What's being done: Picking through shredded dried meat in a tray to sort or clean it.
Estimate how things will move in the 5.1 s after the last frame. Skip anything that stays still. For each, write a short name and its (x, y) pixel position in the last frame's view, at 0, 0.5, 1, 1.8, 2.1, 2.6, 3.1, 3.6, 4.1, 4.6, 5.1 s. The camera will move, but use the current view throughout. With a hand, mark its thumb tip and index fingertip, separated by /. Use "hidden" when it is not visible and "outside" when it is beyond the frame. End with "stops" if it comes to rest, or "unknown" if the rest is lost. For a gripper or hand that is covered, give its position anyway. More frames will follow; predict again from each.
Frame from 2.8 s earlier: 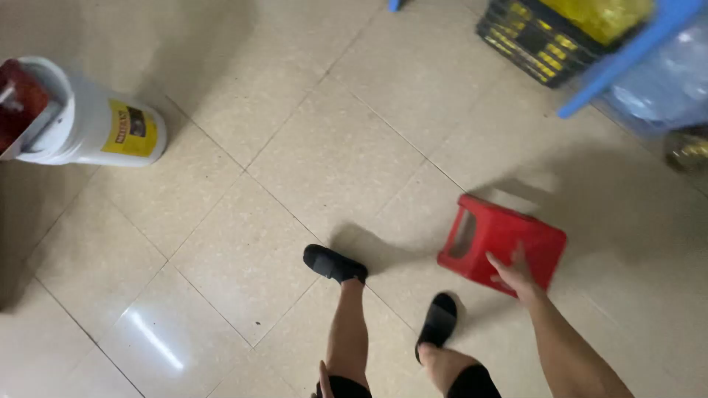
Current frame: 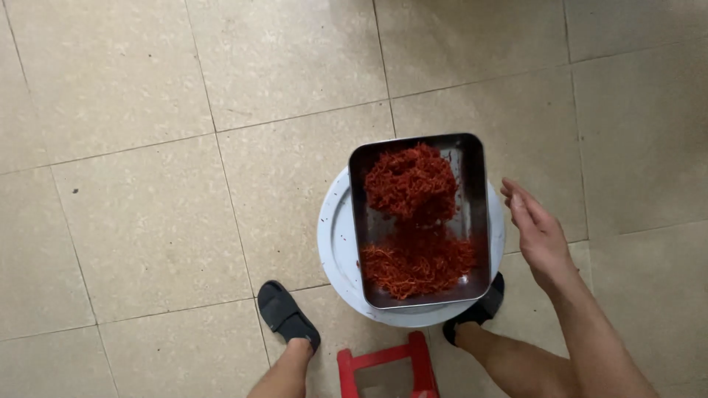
white lidded bucket: (409, 249) (409, 249) (409, 249) (410, 293) (420, 296) (413, 292) (439, 359) stops
metal tray of shredded meat: (420, 221) (420, 221) (420, 221) (421, 270) (431, 272) (420, 272) (445, 329) stops
handful of red shredded dried meat: hidden hidden hidden hidden hidden hidden hidden (419, 287) (425, 299) (429, 296) (452, 324)
right hand: (516, 199)/(504, 185) (501, 260)/(498, 236) (522, 262)/(517, 235) (483, 263)/(486, 242) (490, 278)/(485, 272) (481, 264)/(466, 241) (493, 282)/(497, 273) (440, 290)/(440, 278) (424, 298)/(423, 279) (426, 297)/(423, 269) (469, 344)/(466, 309)

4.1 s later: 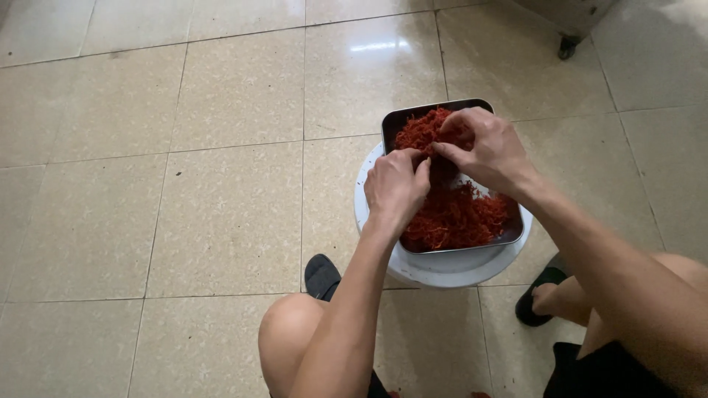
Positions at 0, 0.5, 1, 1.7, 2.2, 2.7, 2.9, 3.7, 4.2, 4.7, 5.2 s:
handful of red shredded dried meat: (438, 153) (443, 149) (463, 152) (445, 175) (430, 171) (436, 172) (432, 180) (433, 171) (428, 173) (431, 172) (435, 172)
left hand: (424, 164)/(420, 157) (415, 164)/(413, 155) (428, 112)/(448, 138) (440, 149)/(438, 140) (440, 158)/(429, 151) (444, 165)/(431, 156) (441, 164)/(436, 160) (448, 172)/(439, 146) (445, 166)/(436, 147) (432, 154)/(434, 142) (448, 160)/(440, 143)
right hand: (437, 149)/(439, 128) (440, 157)/(440, 125) (480, 171)/(480, 133) (471, 169)/(469, 157) (476, 166)/(476, 152) (477, 165)/(479, 163) (487, 160)/(487, 160) (494, 161)/(492, 159) (465, 176)/(460, 175) (478, 177)/(477, 170) (473, 175)/(469, 169)

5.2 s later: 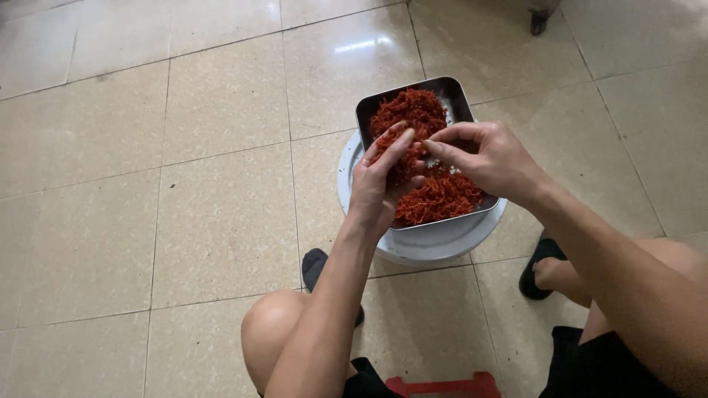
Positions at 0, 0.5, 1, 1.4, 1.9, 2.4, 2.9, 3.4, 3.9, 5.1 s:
handful of red shredded dried meat: (397, 155) (383, 147) (399, 152) (397, 153) (397, 153) (393, 153) (404, 154) (396, 158) (399, 157) (383, 153)
left hand: (407, 141)/(401, 126) (400, 143)/(383, 126) (417, 150)/(404, 139) (420, 152)/(402, 134) (417, 151)/(399, 131) (416, 152)/(398, 134) (428, 162)/(411, 139) (420, 155)/(404, 139) (424, 158)/(407, 138) (401, 148)/(390, 143)
right hand: (430, 153)/(428, 147) (441, 136)/(438, 135) (437, 151)/(434, 144) (434, 155)/(429, 147) (434, 154)/(431, 150) (441, 153)/(440, 150) (439, 152)/(437, 149) (440, 151)/(438, 147) (433, 157)/(429, 156) (449, 161)/(447, 157)

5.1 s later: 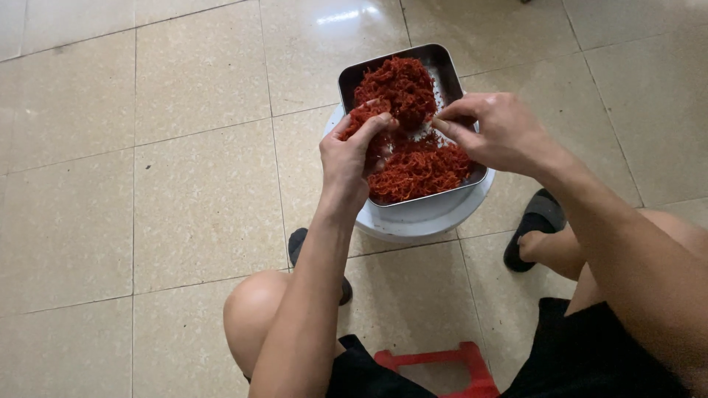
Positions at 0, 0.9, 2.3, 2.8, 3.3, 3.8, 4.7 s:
handful of red shredded dried meat: (372, 124) (399, 133) (386, 125) (382, 124) (390, 121) (388, 122) (398, 130)
left hand: (392, 118)/(379, 113) (404, 110)/(410, 107) (412, 119)/(398, 108) (404, 121)/(389, 106) (416, 124)/(397, 104) (411, 122)/(394, 105) (414, 118)/(413, 114)
right hand: (442, 131)/(440, 127) (422, 111)/(421, 114) (435, 101)/(437, 111) (438, 116)/(438, 108) (434, 108)/(432, 105) (435, 118)/(427, 118) (419, 108)/(421, 107)

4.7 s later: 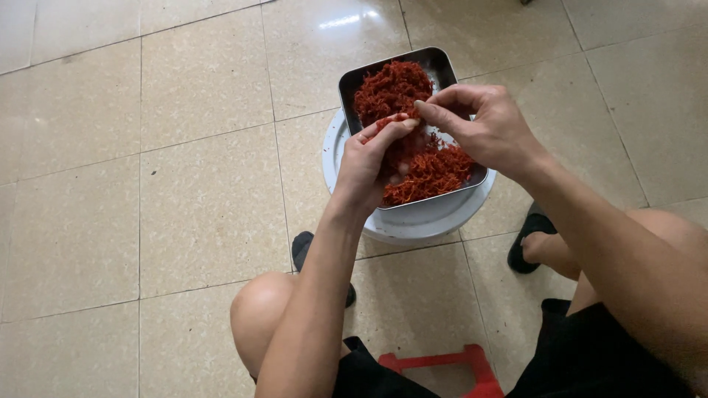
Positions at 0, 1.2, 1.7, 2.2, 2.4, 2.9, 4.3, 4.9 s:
left hand: (412, 123)/(411, 119) (405, 123)/(401, 121) (411, 130)/(407, 129) (406, 127)/(401, 123) (411, 130)/(403, 124) (412, 130)/(406, 124) (398, 120)/(400, 118) (399, 119)/(401, 115)
right hand: (416, 112)/(418, 112) (423, 120)/(419, 117) (417, 118)/(417, 122) (430, 128)/(432, 121) (423, 124)/(420, 121) (421, 120)/(420, 119) (433, 123)/(421, 106) (426, 121)/(423, 117)

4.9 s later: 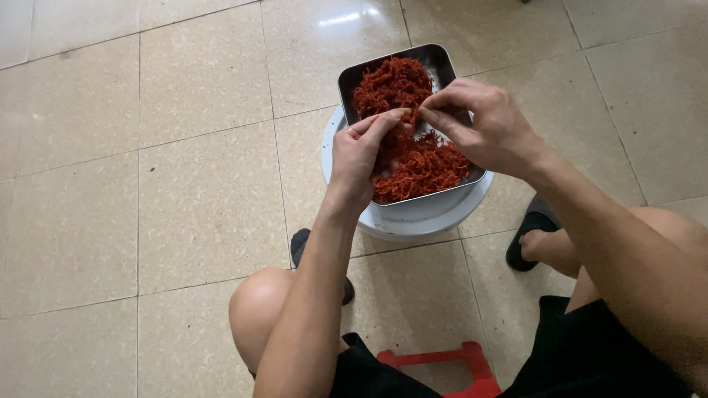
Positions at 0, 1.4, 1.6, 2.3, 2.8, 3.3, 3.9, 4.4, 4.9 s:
left hand: (399, 115)/(401, 112) (417, 126)/(411, 117) (408, 124)/(408, 117) (416, 127)/(411, 120) (404, 126)/(408, 125) (411, 132)/(413, 124) (401, 127)/(404, 125) (406, 130)/(409, 125) (398, 133)/(404, 129)
right hand: (426, 118)/(423, 114) (425, 122)/(422, 119) (423, 126)/(420, 123) (426, 119)/(424, 119) (436, 110)/(437, 110) (425, 130)/(421, 124) (436, 113)/(436, 111) (430, 131)/(429, 124) (426, 120)/(424, 118)

